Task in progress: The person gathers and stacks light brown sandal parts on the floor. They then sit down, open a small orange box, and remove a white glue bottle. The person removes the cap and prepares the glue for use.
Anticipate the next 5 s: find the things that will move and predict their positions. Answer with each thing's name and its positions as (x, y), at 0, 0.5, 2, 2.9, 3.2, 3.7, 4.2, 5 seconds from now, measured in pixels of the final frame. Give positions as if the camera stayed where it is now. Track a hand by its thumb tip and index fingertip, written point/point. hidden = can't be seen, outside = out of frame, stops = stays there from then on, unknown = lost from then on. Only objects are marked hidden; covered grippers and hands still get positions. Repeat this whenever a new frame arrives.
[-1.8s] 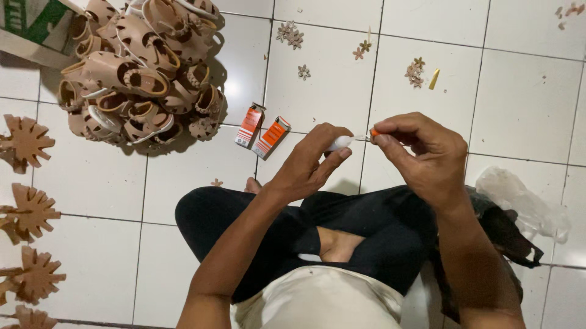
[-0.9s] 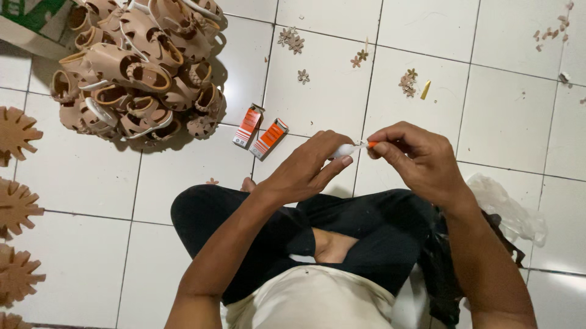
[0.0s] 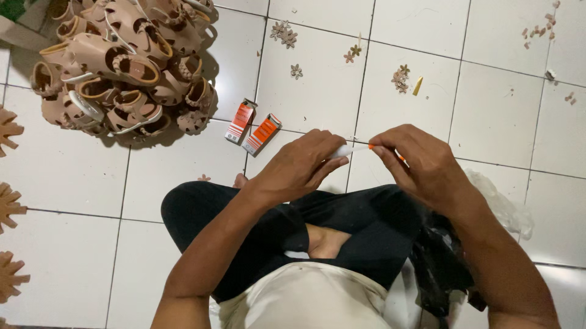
white glue bottle: (340, 152) (341, 156) (348, 165) (354, 170) (343, 157) (327, 149) (308, 132) (311, 140)
orange-headed pin: (372, 147) (365, 148) (377, 160) (375, 164) (371, 151) hidden hidden (350, 131)
left hand: (346, 163)/(339, 149) (348, 163)/(339, 154) (355, 172)/(349, 177) (359, 170)/(345, 164) (351, 166)/(346, 150) (336, 152)/(335, 148) (314, 137)/(314, 126) (316, 146)/(317, 135)
right hand: (376, 151)/(377, 141) (367, 154)/(367, 148) (391, 170)/(385, 148) (373, 165)/(374, 178) (373, 155)/(373, 150) (394, 142)/(386, 133) (377, 137)/(380, 127) (353, 132)/(353, 124)

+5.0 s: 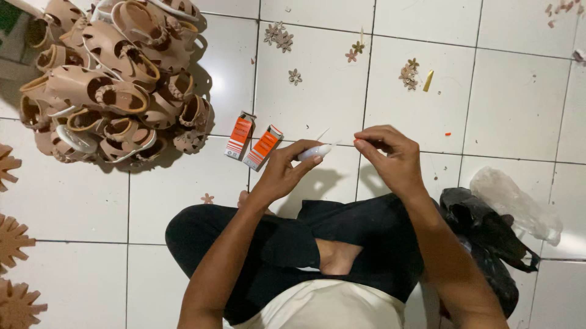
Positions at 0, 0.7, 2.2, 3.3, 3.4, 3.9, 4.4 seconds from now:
white glue bottle: (314, 153) (320, 159) (356, 187) (332, 176) (331, 175) (335, 155) (328, 139)
orange-headed pin: (356, 141) (355, 148) (381, 183) (365, 166) (362, 164) (356, 146) (349, 127)
left hand: (320, 159)/(320, 146) (328, 168)/(328, 153) (363, 196)/(357, 185) (337, 182)/(344, 176) (336, 182)/(344, 176) (335, 163)/(335, 152) (328, 147)/(326, 140)
right hand: (359, 143)/(358, 134) (360, 152)/(357, 142) (386, 187)/(383, 181) (370, 173)/(367, 161) (367, 170)/(364, 160) (357, 147)/(365, 141) (348, 128)/(356, 127)

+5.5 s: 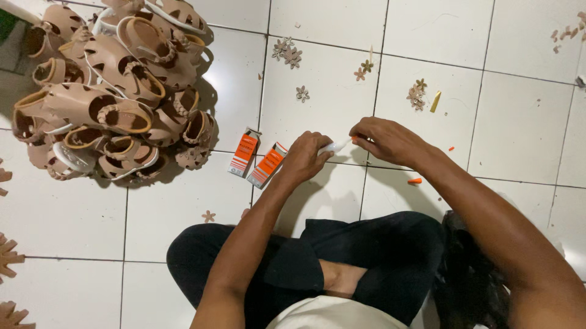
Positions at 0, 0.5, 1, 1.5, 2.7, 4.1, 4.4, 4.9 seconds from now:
white glue bottle: (332, 147) (334, 144) (315, 140) (319, 131) stops
orange-headed pin: (354, 139) (355, 136) (379, 122) (396, 142) (354, 163) hidden hidden hidden
orange glue box: (267, 164) (267, 164) (267, 164) (267, 164) (278, 161) (299, 199) (276, 202) (288, 170)
left hand: (332, 154)/(331, 146) (332, 150)/(331, 145) (317, 143)/(316, 138) (320, 135)/(318, 124) (281, 168)/(266, 156) (284, 197)/(302, 187) (265, 197)/(283, 192) (297, 173)/(287, 169)
right hand: (353, 141)/(354, 136) (356, 137)/(364, 138) (381, 123)/(385, 125) (398, 144)/(400, 141) (355, 164)/(357, 162) (358, 186)/(358, 176) (328, 159)/(328, 145) (329, 162)/(330, 157)

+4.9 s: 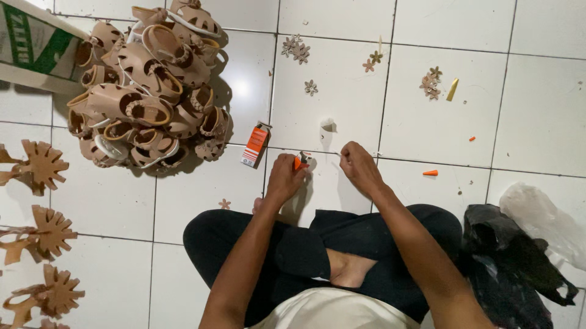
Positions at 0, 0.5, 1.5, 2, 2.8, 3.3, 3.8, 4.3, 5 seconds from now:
white glue bottle: (327, 126) (327, 126) (332, 124) (332, 125) (334, 126) (336, 127) (344, 131) (362, 179) (370, 228)
orange glue box: (299, 163) (293, 152) (288, 164) stops
thin translucent nozzle tip: (336, 154) (343, 153) (338, 119) (338, 121) (337, 124) (339, 128) (354, 121) (381, 154) (412, 221)
left hand: (308, 166)/(300, 162) (302, 153)/(286, 135) (337, 127)/(334, 113) (338, 128)/(335, 117) (339, 127)/(336, 117) (338, 131)/(335, 127) (349, 136)/(343, 132) (367, 188)/(370, 173) (381, 236)/(390, 226)
right hand: (339, 153)/(341, 149) (347, 151)/(347, 147) (338, 115)/(343, 100) (342, 120)/(347, 105) (338, 125)/(341, 112) (340, 127)/(342, 126) (351, 125)/(354, 122) (375, 165)/(372, 158) (422, 239)/(416, 211)

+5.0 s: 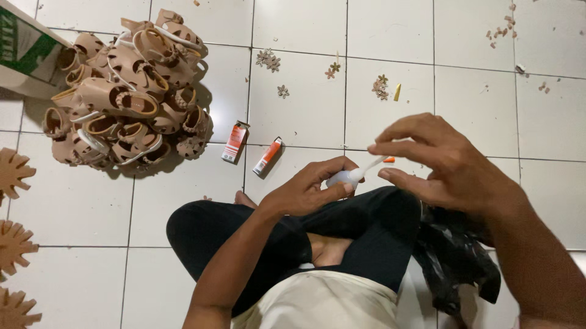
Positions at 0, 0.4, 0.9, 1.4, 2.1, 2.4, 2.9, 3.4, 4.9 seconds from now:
white glue bottle: (343, 180) (345, 175) (365, 157) (352, 148) (337, 164) (330, 139) (322, 119) stops
orange glue box: (235, 142) (235, 142) (235, 142) (235, 142) (235, 142) (235, 142) (235, 139) (277, 162) (402, 142)
orange glue box: (267, 156) (267, 156) (267, 156) (267, 156) (267, 156) (267, 156) (267, 156) (289, 154) (411, 153)
thin translucent nozzle tip: (375, 163) (380, 169) (389, 154) (388, 133) (342, 149) (328, 129) (330, 127) stops
left hand: (352, 187)/(359, 182) (361, 180)/(368, 178) (368, 167)/(368, 153) (361, 156)/(358, 140) (340, 165)/(346, 155) (308, 160)/(300, 140) (243, 149)/(222, 132) (280, 174)/(270, 153) (405, 174)/(399, 135)
right hand: (383, 176)/(376, 153) (401, 175)/(387, 158) (401, 163)/(393, 151) (402, 141)/(401, 119) (335, 184)/(339, 159) (321, 139)/(326, 129) (312, 121)/(323, 109) (296, 135)/(285, 143) (417, 142)/(416, 139)

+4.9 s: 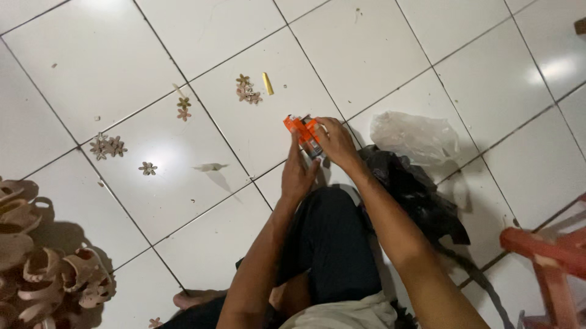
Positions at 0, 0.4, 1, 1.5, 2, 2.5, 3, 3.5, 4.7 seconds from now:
orange glue box: (298, 131) (285, 144) stops
translucent white plastic bag: (415, 138) (415, 138) (410, 130) (368, 109) (244, 235) (229, 227) (239, 210) (237, 213) (241, 224)
handful of flower ornaments: hidden hidden hidden hidden (237, 250) (211, 245) (225, 216) hidden (246, 112)
left hand: (321, 159)/(290, 125) (278, 216)/(261, 196) (271, 263)/(254, 242) (311, 217)/(300, 187) (203, 213)/(193, 207) (206, 235)/(205, 219) (211, 239)/(212, 232) (212, 233)/(212, 224) (217, 252)/(217, 236)
right hand: (312, 120)/(312, 113) (379, 199)/(394, 183) (429, 157)/(446, 136) (390, 145)/(387, 133) (272, 247)/(256, 239) (254, 256)/(236, 237) (222, 228)/(206, 213) (217, 238)/(218, 239) (254, 108)/(252, 86)

